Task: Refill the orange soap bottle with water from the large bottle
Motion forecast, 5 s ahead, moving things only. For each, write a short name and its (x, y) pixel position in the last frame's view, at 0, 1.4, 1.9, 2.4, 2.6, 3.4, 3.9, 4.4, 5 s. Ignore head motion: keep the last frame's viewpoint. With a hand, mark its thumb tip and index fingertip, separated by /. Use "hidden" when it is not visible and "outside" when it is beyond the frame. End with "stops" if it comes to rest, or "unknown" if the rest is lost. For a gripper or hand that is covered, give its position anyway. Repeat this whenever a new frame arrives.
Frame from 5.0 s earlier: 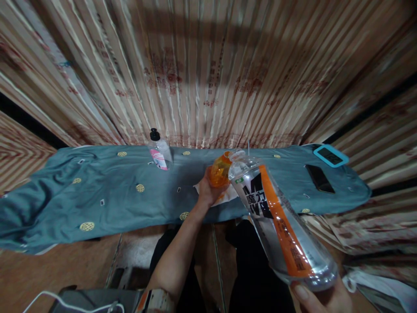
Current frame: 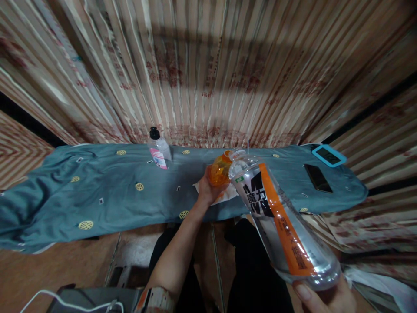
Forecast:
large clear bottle with orange label: (280, 220) (282, 221) (282, 221) (281, 221) (280, 221) (274, 220) (270, 220) stops
right hand: (285, 269)/(303, 238) (294, 272)/(305, 240) (294, 273)/(305, 240) (292, 274)/(301, 241) (290, 274)/(301, 241) (283, 266)/(294, 238) (281, 265)/(291, 236) (279, 267)/(288, 239) (275, 270)/(286, 236)

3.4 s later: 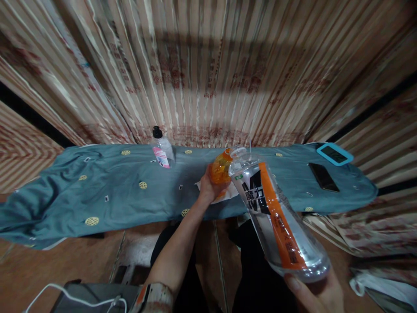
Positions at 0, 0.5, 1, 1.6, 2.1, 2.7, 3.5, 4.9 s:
right hand: (285, 260)/(297, 235) (282, 258)/(294, 233) (280, 260)/(290, 236) (276, 264)/(289, 232) (279, 261)/(293, 235) (283, 263)/(296, 236) (277, 271)/(292, 235) (287, 265)/(306, 234)

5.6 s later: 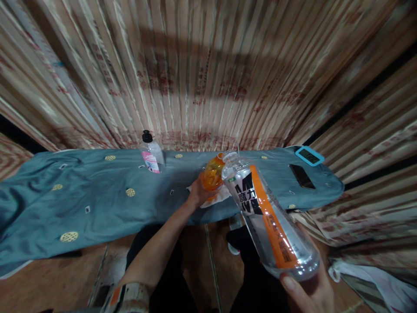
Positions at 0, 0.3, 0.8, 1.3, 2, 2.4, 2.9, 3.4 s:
right hand: (279, 262)/(296, 230) (281, 261)/(292, 231) (279, 265)/(289, 233) (275, 272)/(286, 233) (279, 269)/(287, 234) (275, 275)/(285, 235) (276, 269)/(289, 234) (271, 274)/(284, 234)

